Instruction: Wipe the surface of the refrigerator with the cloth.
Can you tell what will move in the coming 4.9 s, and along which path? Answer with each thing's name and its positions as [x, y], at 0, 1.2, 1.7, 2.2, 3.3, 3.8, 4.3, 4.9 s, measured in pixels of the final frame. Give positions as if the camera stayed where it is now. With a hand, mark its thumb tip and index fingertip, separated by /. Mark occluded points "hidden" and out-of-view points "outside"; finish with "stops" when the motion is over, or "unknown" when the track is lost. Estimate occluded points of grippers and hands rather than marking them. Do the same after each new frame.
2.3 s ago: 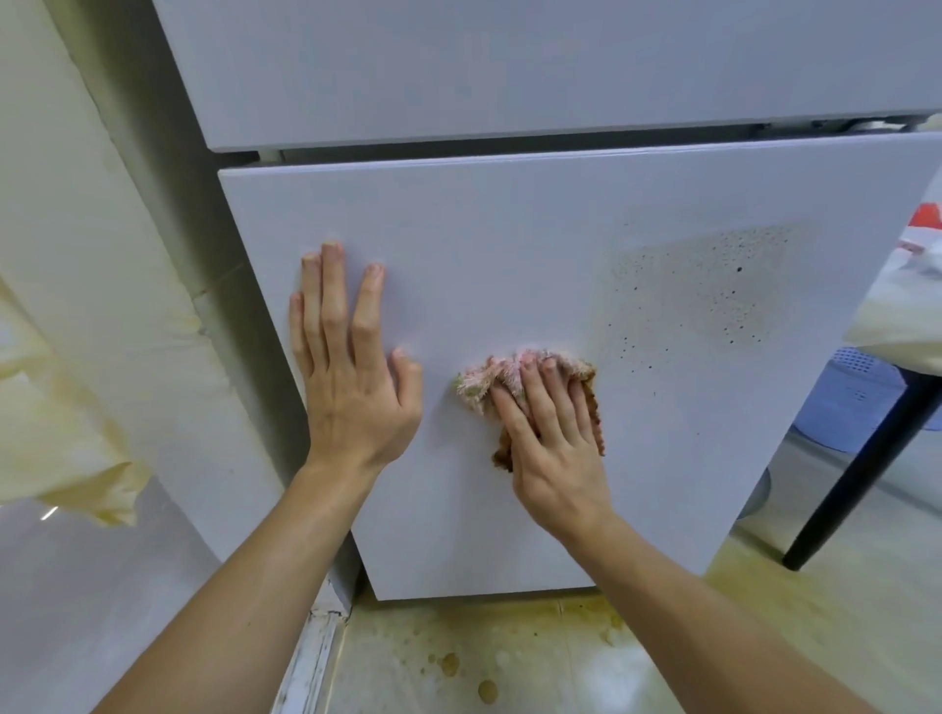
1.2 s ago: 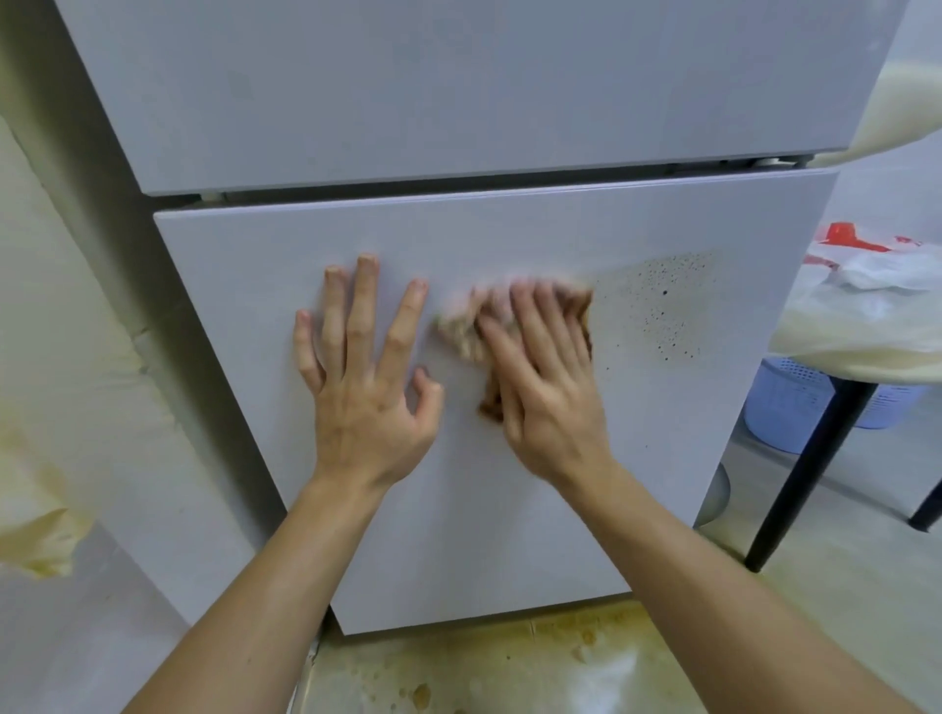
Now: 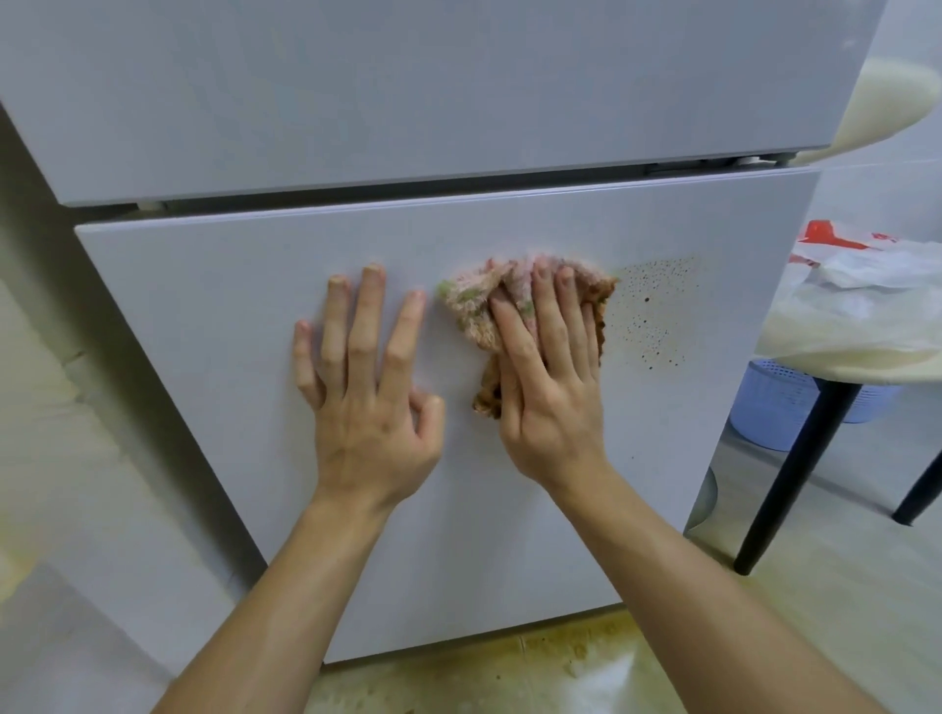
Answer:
pink floral cloth: [527, 317] [606, 446] [665, 264] [712, 266] [737, 318] [759, 276] [699, 415] [699, 317]
left hand: [406, 377]/[402, 282] [457, 377]/[463, 282] [463, 372]/[474, 273] [513, 362]/[520, 268] [527, 360]/[522, 270] [525, 365]/[524, 270] [522, 368]/[523, 279] [495, 405]/[516, 322]
right hand: [520, 347]/[514, 286] [593, 472]/[592, 421] [636, 304]/[659, 242] [674, 298]/[710, 229] [712, 340]/[775, 295] [732, 303]/[786, 241] [665, 431]/[726, 398] [664, 345]/[691, 287]

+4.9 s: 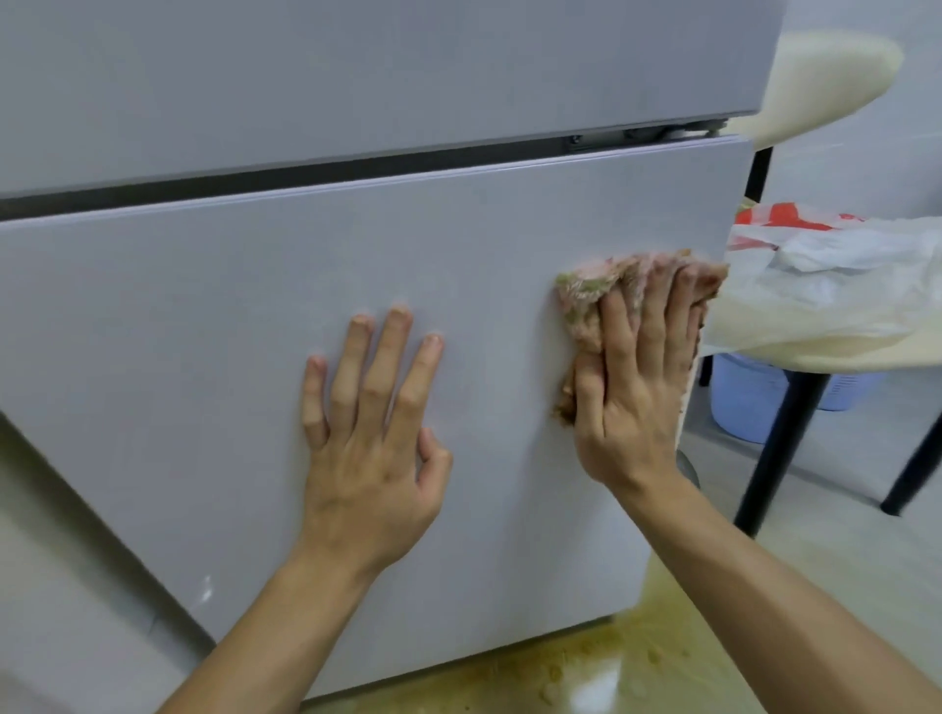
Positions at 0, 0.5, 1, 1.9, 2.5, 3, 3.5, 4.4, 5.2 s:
pink floral cloth: [633, 309] [533, 479] [467, 475] [345, 510] [280, 343] [294, 548] [221, 524] [245, 576] [203, 550]
left hand: [414, 420]/[422, 326] [375, 461]/[393, 372] [308, 470]/[296, 364] [196, 490]/[143, 390] [154, 504]/[111, 404] [107, 517]/[75, 429] [63, 533]/[1, 429] [112, 524]/[37, 442] [41, 533]/[2, 449]
right hand: [598, 343]/[622, 276] [515, 503]/[489, 461] [449, 504]/[421, 456] [344, 539]/[293, 496] [279, 374]/[247, 295] [323, 569]/[235, 548] [236, 559]/[146, 529] [264, 600]/[191, 588] [256, 568]/[146, 550]

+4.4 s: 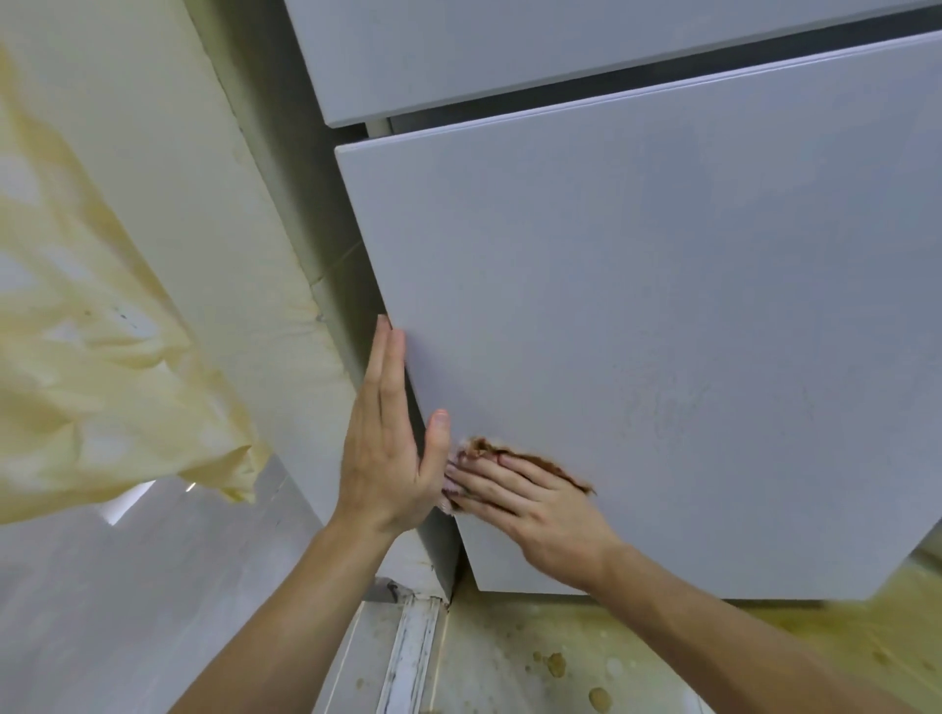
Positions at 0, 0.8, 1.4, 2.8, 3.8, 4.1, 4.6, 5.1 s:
pink floral cloth: [500, 471] [482, 440] [487, 424] [469, 451] [516, 458] [446, 477] [442, 443] [485, 376]
left hand: [435, 402]/[389, 329] [381, 402]/[362, 332] [482, 370]/[488, 374] [443, 386]/[488, 360] [469, 396]/[475, 382] [412, 380]/[418, 368] [423, 381]/[435, 365] [443, 335]/[415, 341]
right hand: [517, 495]/[459, 472] [519, 464]/[445, 431] [488, 451]/[517, 342] [513, 393]/[505, 353] [516, 366]/[534, 410] [504, 380]/[475, 397] [409, 462]/[441, 450] [500, 352]/[479, 362]

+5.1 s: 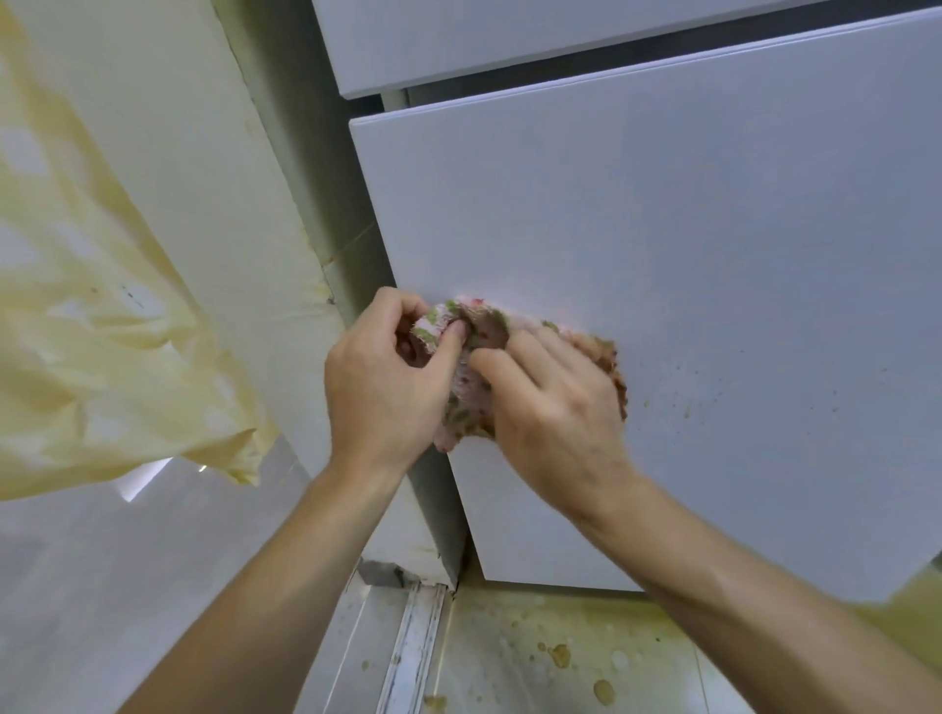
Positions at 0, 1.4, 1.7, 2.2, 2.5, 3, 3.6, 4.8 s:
pink floral cloth: [500, 365] [496, 358] [514, 347] [467, 300] [539, 507] [580, 311] [635, 390] [772, 413]
left hand: [457, 322]/[428, 328] [448, 328]/[418, 349] [445, 329]/[419, 339] [341, 323]/[286, 271] [345, 325]/[282, 272] [415, 339]/[371, 281] [488, 386]/[468, 317] [645, 399]/[659, 315]
right hand: [517, 341]/[494, 351] [538, 338]/[529, 312] [487, 366]/[483, 309] [413, 341]/[403, 277] [561, 528]/[502, 487] [531, 339]/[555, 273] [620, 417]/[613, 352] [734, 439]/[741, 381]

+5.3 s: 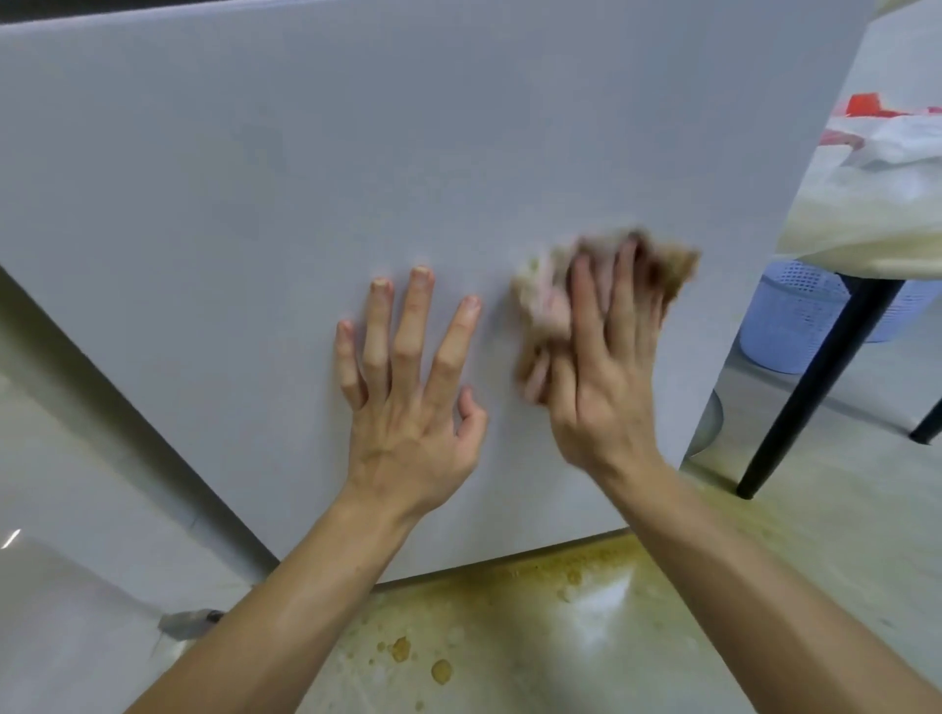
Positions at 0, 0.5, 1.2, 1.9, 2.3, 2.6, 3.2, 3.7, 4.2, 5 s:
pink floral cloth: [596, 294] [610, 427] [645, 409] [707, 312] [662, 444] [698, 303] [577, 429] [502, 495] [457, 368] [321, 431]
left hand: [455, 378]/[455, 289] [505, 361]/[468, 277] [543, 350]/[536, 267] [544, 355]/[546, 263] [535, 353]/[543, 265] [514, 378]/[528, 299] [437, 439]/[447, 380] [397, 441]/[390, 373] [335, 472]/[323, 392] [239, 509]/[222, 431]
right hand: [565, 328]/[590, 249] [593, 456]/[593, 405] [617, 433]/[635, 378] [682, 337]/[733, 280] [631, 450]/[701, 408] [646, 338]/[691, 263] [532, 456]/[543, 402] [481, 520]/[461, 479] [427, 409]/[425, 340] [327, 462]/[269, 423]

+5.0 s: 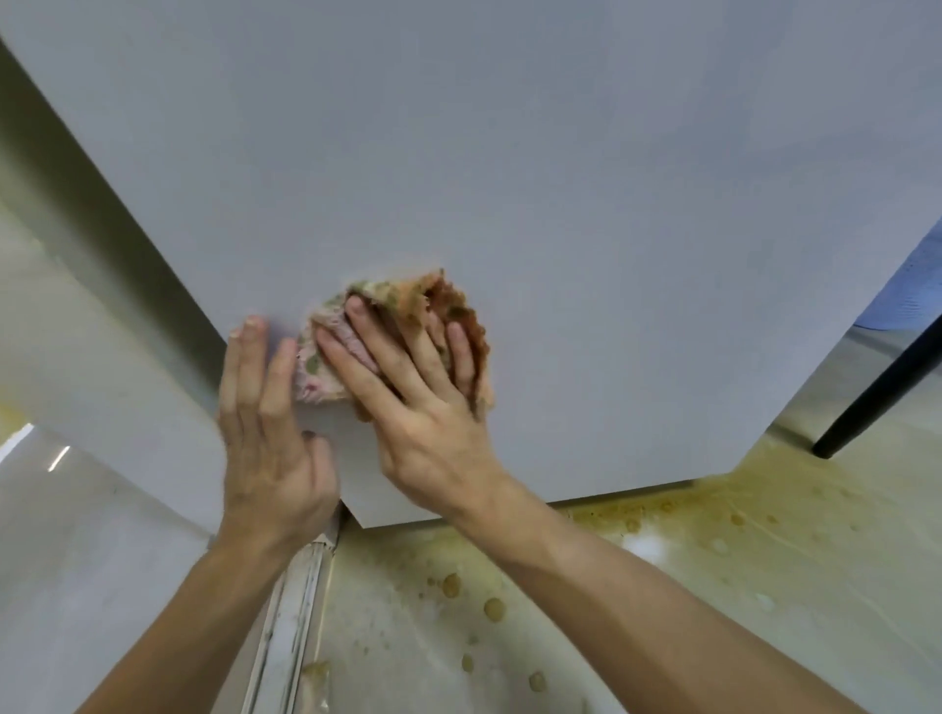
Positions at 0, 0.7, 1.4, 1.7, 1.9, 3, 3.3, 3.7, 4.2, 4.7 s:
pink floral cloth: [397, 343] [360, 393] [454, 420] [482, 444] [503, 486] [609, 381] [612, 377] [600, 441] [681, 362] [756, 320]
left hand: [302, 428]/[289, 334] [239, 379]/[200, 312] [323, 417]/[284, 350] [368, 422]/[334, 349] [379, 427]/[345, 349] [514, 403]/[476, 322] [512, 401]/[481, 315] [517, 397]/[479, 315] [580, 370]/[580, 283] [608, 375]/[636, 289]
right hand: [399, 382]/[344, 326] [393, 430]/[306, 385] [491, 454]/[417, 416] [498, 485]/[434, 444] [545, 519]/[481, 497] [629, 411]/[593, 361] [590, 417]/[588, 359] [601, 467]/[590, 417] [651, 391]/[675, 335] [717, 361]/[749, 283]

